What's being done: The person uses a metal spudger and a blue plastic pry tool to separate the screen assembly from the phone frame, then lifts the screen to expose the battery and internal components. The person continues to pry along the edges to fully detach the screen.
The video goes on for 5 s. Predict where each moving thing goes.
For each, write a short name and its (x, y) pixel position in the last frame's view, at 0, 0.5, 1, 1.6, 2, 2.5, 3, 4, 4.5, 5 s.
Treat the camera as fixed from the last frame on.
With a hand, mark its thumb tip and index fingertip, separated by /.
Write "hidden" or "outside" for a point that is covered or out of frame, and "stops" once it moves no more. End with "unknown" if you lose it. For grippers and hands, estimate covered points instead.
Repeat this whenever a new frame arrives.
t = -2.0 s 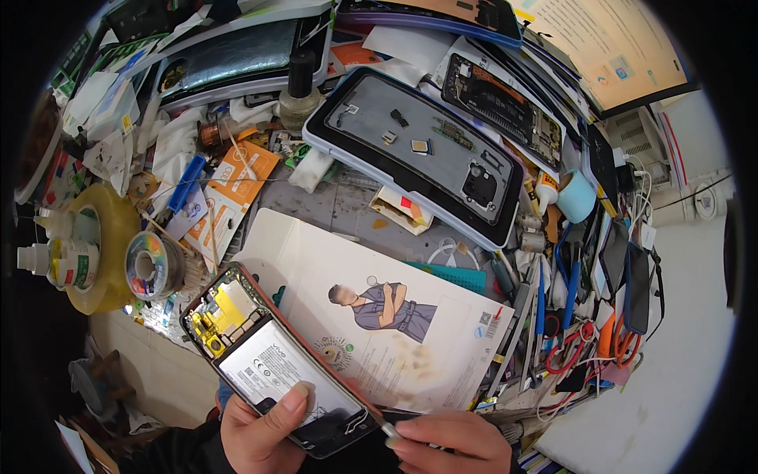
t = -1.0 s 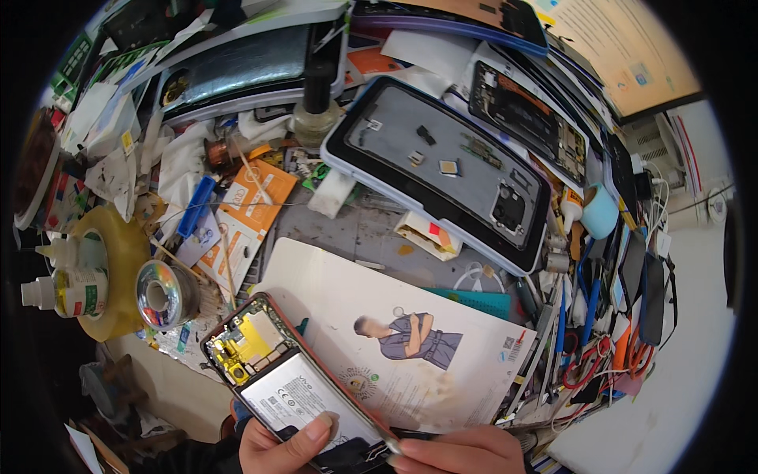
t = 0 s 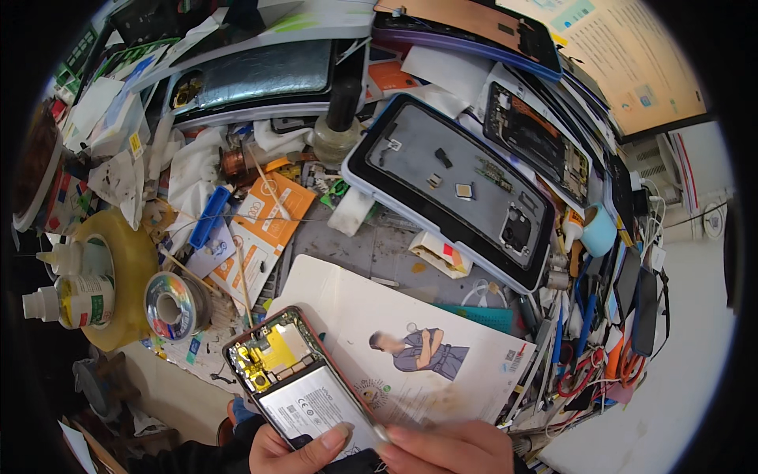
opened red-framed smartphone with exposed battery: (303, 398) (305, 398) (309, 407) (317, 418) (327, 417) (323, 412) (320, 412) (323, 417) stops
thin metal spudger with blade tip: (387, 440) (370, 416) (382, 438) (394, 465) (393, 450) (391, 446) (382, 433) (388, 441) (389, 445) (377, 417)
left hand: (339, 436)/(343, 406) (338, 440)/(347, 411) (340, 444)/(352, 419) (346, 461)/(358, 440) (344, 439)/(354, 415) (337, 432)/(336, 399) (339, 432)/(335, 396) (338, 436)/(331, 401) (342, 437)/(339, 402) (346, 440)/(359, 414)
right hand: (400, 460)/(392, 452) (393, 457)/(384, 447) (392, 459)/(383, 452) outside/(391, 466) outside/(395, 461) (398, 471)/(389, 456) (388, 466)/(382, 447) (392, 465)/(388, 446) (396, 462)/(389, 444) (393, 447)/(384, 431)

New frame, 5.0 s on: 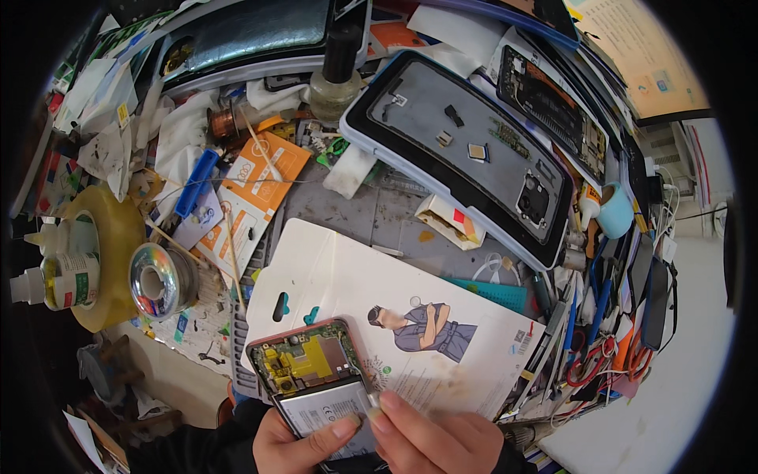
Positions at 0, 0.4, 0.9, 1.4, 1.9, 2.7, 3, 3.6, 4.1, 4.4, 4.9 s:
opened red-framed smartphone with exposed battery: (321, 401) (328, 403) (330, 402) (329, 400) (333, 402) (331, 414) (330, 419) (333, 419) (345, 418) (345, 420) (331, 414)
thin metal spudger with blade tip: (377, 403) (381, 410) (378, 394) (373, 380) (376, 380) (408, 397) (415, 400) (383, 396) (341, 382) (351, 383) (327, 384)
left hand: (344, 426)/(358, 398) (346, 426)/(363, 399) (348, 430)/(365, 402) (348, 430)/(366, 404) (350, 432)/(368, 406) (328, 436)/(334, 407) (324, 436)/(333, 411) (328, 437)/(340, 410) (335, 445)/(349, 428) (339, 446)/(349, 440) (336, 438)/(327, 459)
right hand: (393, 435)/(384, 419) (394, 432)/(379, 414) (397, 423)/(378, 402) (394, 416)/(374, 394) (392, 410)/(375, 389) (432, 435)/(419, 418) (431, 431)/(420, 419) (428, 430)/(410, 410) (401, 422)/(375, 404) (399, 423)/(371, 399) (372, 426)/(338, 402)

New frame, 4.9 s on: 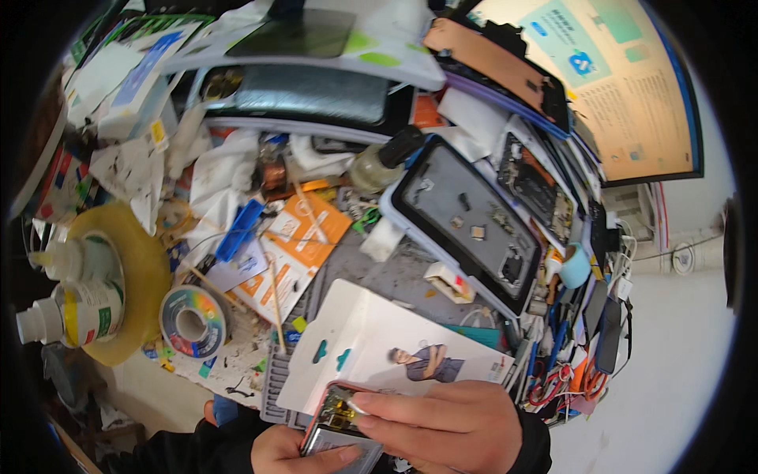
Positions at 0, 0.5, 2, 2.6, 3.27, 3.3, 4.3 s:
opened red-framed smartphone with exposed battery: (341, 434) (330, 431) (360, 427) (344, 432) (327, 445) (328, 444) (336, 446)
thin metal spudger with blade tip: (356, 408) (349, 407) (350, 418) (334, 440) (330, 452) (324, 462) outside
left hand: (348, 453)/(341, 473) (336, 451)/(343, 460) (355, 456)/(364, 452) (343, 442)/(374, 456) (276, 392)/(357, 375) (272, 390)/(351, 371) (269, 385)/(359, 366)
right hand: (392, 438)/(372, 421) (390, 448)/(362, 428) (385, 451)/(359, 436) (372, 467)/(346, 451) outside outside outside

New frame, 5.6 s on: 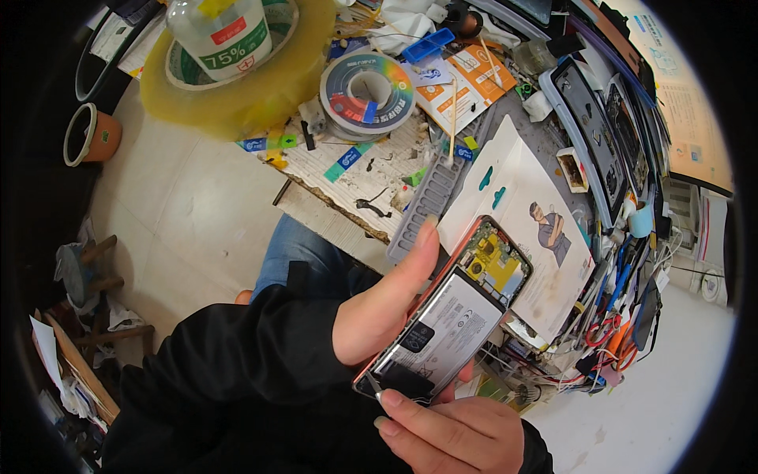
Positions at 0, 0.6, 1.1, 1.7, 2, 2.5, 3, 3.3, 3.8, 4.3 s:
left hand: (415, 219)/(494, 266) (423, 208)/(501, 307) (434, 218)/(498, 303) (448, 207)/(501, 301) (451, 206)/(507, 294) (449, 204)/(502, 301) (440, 196)/(496, 319) (441, 196)/(500, 315) (440, 195)/(501, 309) (446, 195)/(499, 309)
right hand: (408, 418)/(399, 414) (402, 436)/(387, 426) (402, 437)/(388, 426) (417, 444)/(399, 421) (407, 437)/(397, 420) (401, 427)/(396, 424) (390, 423)/(388, 421) (397, 425)/(394, 422) (402, 426)/(396, 423) (411, 425)/(405, 425)

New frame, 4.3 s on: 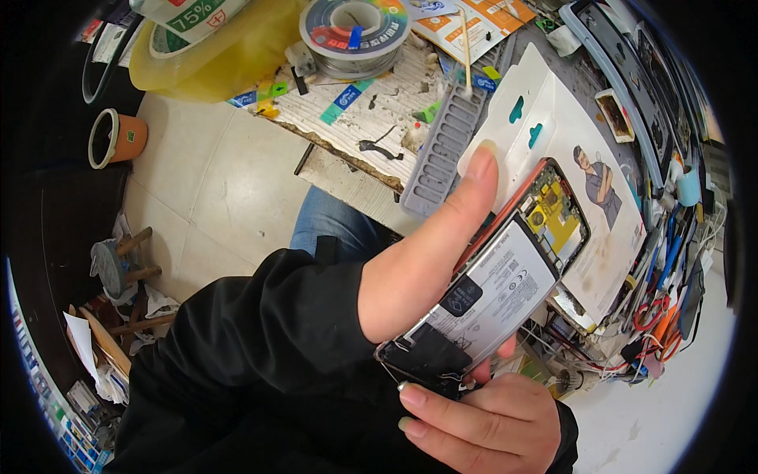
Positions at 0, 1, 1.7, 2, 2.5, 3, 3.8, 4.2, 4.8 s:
opened red-framed smartphone with exposed battery: (493, 284) (493, 282) (493, 286) (492, 286) (492, 279) (479, 275) outside (275, 404) (511, 227)
thin metal spudger with blade tip: (404, 387) (455, 410) (491, 413) (494, 414) (491, 414) (585, 432) (634, 269) (620, 259) hidden
blue-handled brush tool with metal ferrule: (646, 274) (646, 274) (646, 274) (646, 274) (646, 274) (646, 274) (646, 274) (655, 256) (684, 400)
left hand: (468, 131)/(543, 279) (488, 133)/(548, 265) (501, 131)/(557, 242) (496, 135)/(554, 240) (492, 133)/(556, 249) (434, 147)/(517, 264) (293, 438)/(251, 214) outside/(394, 95) (298, 55)/(584, 154)
right hand: (435, 416)/(425, 417) (488, 426)/(461, 429) (512, 426)/(482, 422) (512, 430)/(484, 425) (515, 427)/(482, 428) (576, 425)/(560, 424) (642, 269)/(642, 273) (629, 271)/(631, 278) (664, 369)/(665, 344)

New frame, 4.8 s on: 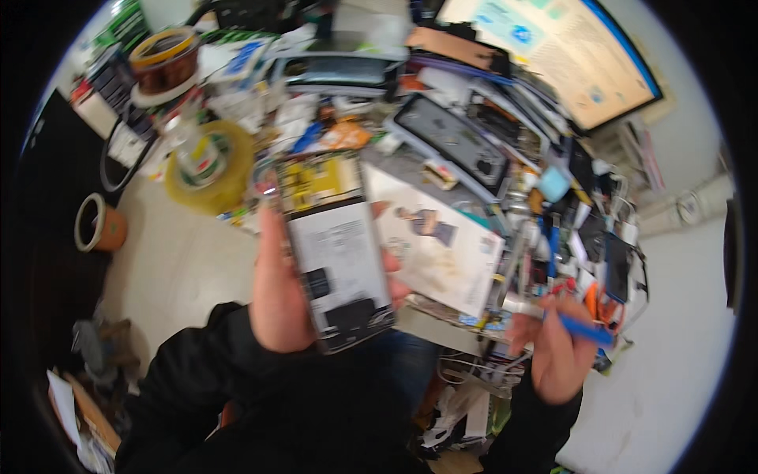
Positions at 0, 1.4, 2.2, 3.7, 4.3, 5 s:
opened red-framed smartphone with exposed battery: (333, 252) (269, 244) (270, 259) (300, 277) (319, 292) (329, 298)
blue-handled brush tool with metal ferrule: (561, 319) (382, 401) (399, 393) (419, 378) (422, 380) (425, 386)
left hand: (250, 205)/(378, 210) (170, 257)/(299, 184) (185, 237)/(299, 195) (218, 238)/(336, 230) (233, 249)/(364, 263) (354, 313)/(363, 278)
right hand: (548, 317)/(540, 300) (364, 387)/(372, 363) (379, 384)/(389, 363) (389, 382)/(403, 370) (402, 398)/(409, 376) (411, 404)/(413, 388)

